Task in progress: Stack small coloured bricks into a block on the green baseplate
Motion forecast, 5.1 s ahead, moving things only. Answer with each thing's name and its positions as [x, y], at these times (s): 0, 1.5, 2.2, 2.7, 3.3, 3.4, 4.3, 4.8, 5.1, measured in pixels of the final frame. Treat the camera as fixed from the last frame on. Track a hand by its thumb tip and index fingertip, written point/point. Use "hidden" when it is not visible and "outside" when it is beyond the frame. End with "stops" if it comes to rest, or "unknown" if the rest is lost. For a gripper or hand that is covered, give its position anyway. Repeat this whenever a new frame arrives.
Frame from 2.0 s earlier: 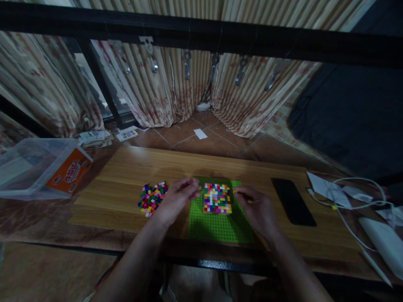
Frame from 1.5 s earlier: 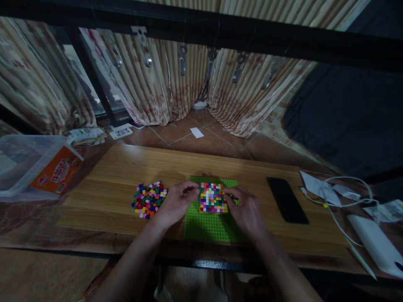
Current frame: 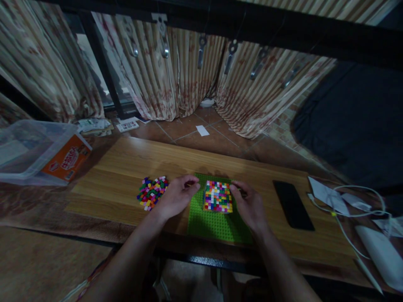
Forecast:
small white brick: hidden hidden hidden hidden [202, 183] [214, 191] hidden hidden hidden
left hand: [200, 185]/[202, 186] [158, 184]/[162, 180] [171, 184]/[174, 183] [173, 181]/[175, 183] [199, 185]/[201, 187] [212, 194]/[213, 196] [215, 186]/[214, 189] stops
right hand: [231, 186]/[230, 184] [233, 187]/[230, 187] [231, 189]/[229, 187] [231, 188]/[229, 186] [226, 189]/[221, 184] [218, 196]/[214, 188] [240, 188]/[237, 188] [234, 192]/[230, 192] [232, 193]/[229, 194]

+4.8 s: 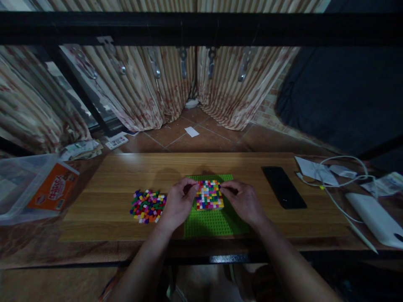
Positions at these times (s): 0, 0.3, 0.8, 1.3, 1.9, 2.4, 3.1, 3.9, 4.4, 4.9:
small red brick: hidden hidden hidden hidden hidden hidden hidden [198, 191] [208, 194] [214, 194]
left hand: [198, 186]/[199, 190] [198, 187]/[201, 190] [198, 188]/[200, 191] [198, 188]/[201, 191] [209, 192]/[210, 195] [205, 188]/[205, 191] [200, 186]/[202, 192] [200, 192]/[205, 187] [207, 193]/[207, 186] [204, 193]/[204, 190]
right hand: [222, 188]/[219, 189] [221, 189]/[218, 191] [221, 188]/[223, 186] [217, 185]/[219, 184] [217, 190]/[211, 186] [225, 192]/[222, 192] [218, 192]/[222, 190] [220, 186]/[222, 188] [209, 198]/[205, 196] [215, 196]/[212, 196]

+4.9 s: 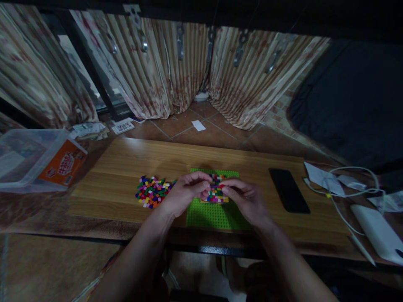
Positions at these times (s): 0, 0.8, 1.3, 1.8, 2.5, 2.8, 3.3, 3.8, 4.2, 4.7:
left hand: [213, 184]/[213, 182] [207, 182]/[208, 182] [217, 201]/[223, 195] [222, 206]/[229, 192] [223, 206]/[230, 192] [224, 208]/[232, 192] [216, 190]/[219, 189] [214, 187]/[217, 188] [220, 185]/[223, 188] [219, 186]/[221, 187]
right hand: [223, 189]/[220, 188] [225, 187]/[221, 188] [225, 186]/[221, 187] [227, 186]/[224, 184] [225, 185]/[221, 188] [226, 186]/[224, 187] [223, 186]/[226, 185] [230, 179]/[231, 181] [231, 179]/[230, 181] [223, 181]/[227, 179]

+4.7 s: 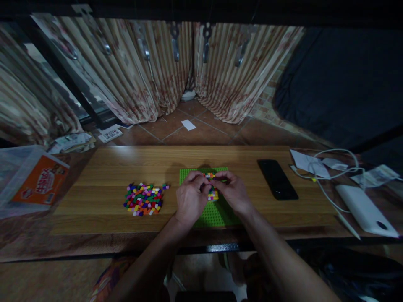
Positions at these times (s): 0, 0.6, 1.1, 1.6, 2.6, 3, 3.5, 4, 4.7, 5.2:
left hand: [208, 185]/[209, 186] [201, 185]/[205, 187] [165, 190]/[170, 189] [173, 185]/[176, 186] [191, 181]/[190, 180] [190, 182]/[190, 182] [191, 182]/[191, 183] [192, 183]/[192, 184] [195, 188]/[195, 183] [197, 188]/[196, 184]
right hand: [211, 180]/[215, 177] [210, 181]/[214, 179] [214, 176]/[216, 177] [216, 175]/[214, 175] [213, 182]/[207, 182] [209, 185]/[205, 185] [207, 184]/[207, 186] [206, 184]/[213, 177] [198, 191]/[193, 186] [196, 192]/[193, 189]

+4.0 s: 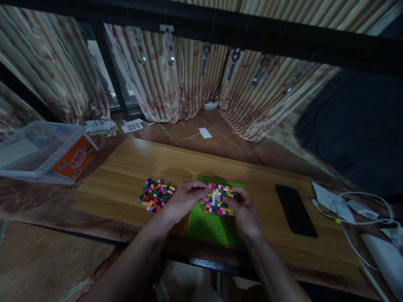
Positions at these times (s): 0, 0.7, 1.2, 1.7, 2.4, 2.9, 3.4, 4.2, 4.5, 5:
left hand: [214, 192]/[212, 192] [217, 197]/[215, 193] [219, 199]/[216, 194] [210, 194]/[210, 192] [217, 203]/[225, 202] [218, 201]/[224, 198] [218, 202]/[223, 200] [219, 203]/[223, 205] [217, 201]/[220, 203] [216, 202]/[220, 203]
right hand: [225, 196]/[231, 191] [218, 201]/[213, 195] [216, 202]/[212, 198] [237, 195]/[231, 188] [225, 200]/[217, 188] [224, 199]/[219, 195] [223, 198]/[220, 198] stops

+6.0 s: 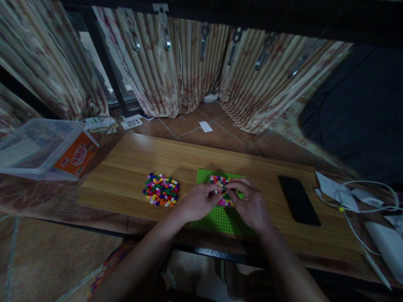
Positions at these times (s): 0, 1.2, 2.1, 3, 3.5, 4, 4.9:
pile of small coloured bricks: [161, 190] [161, 190] [161, 190] [161, 190] [161, 190] [161, 190] [161, 181]
left hand: [221, 196]/[226, 194] [211, 182]/[216, 180] [219, 186]/[217, 194] [209, 187]/[212, 192] [198, 179]/[200, 181] [155, 164]/[158, 166] [157, 163]/[162, 164]
right hand: [229, 189]/[224, 190] [230, 183]/[229, 177] [221, 190]/[217, 188] [223, 187]/[226, 182] [221, 187]/[227, 182] [184, 212]/[184, 197] [152, 182]/[153, 165]

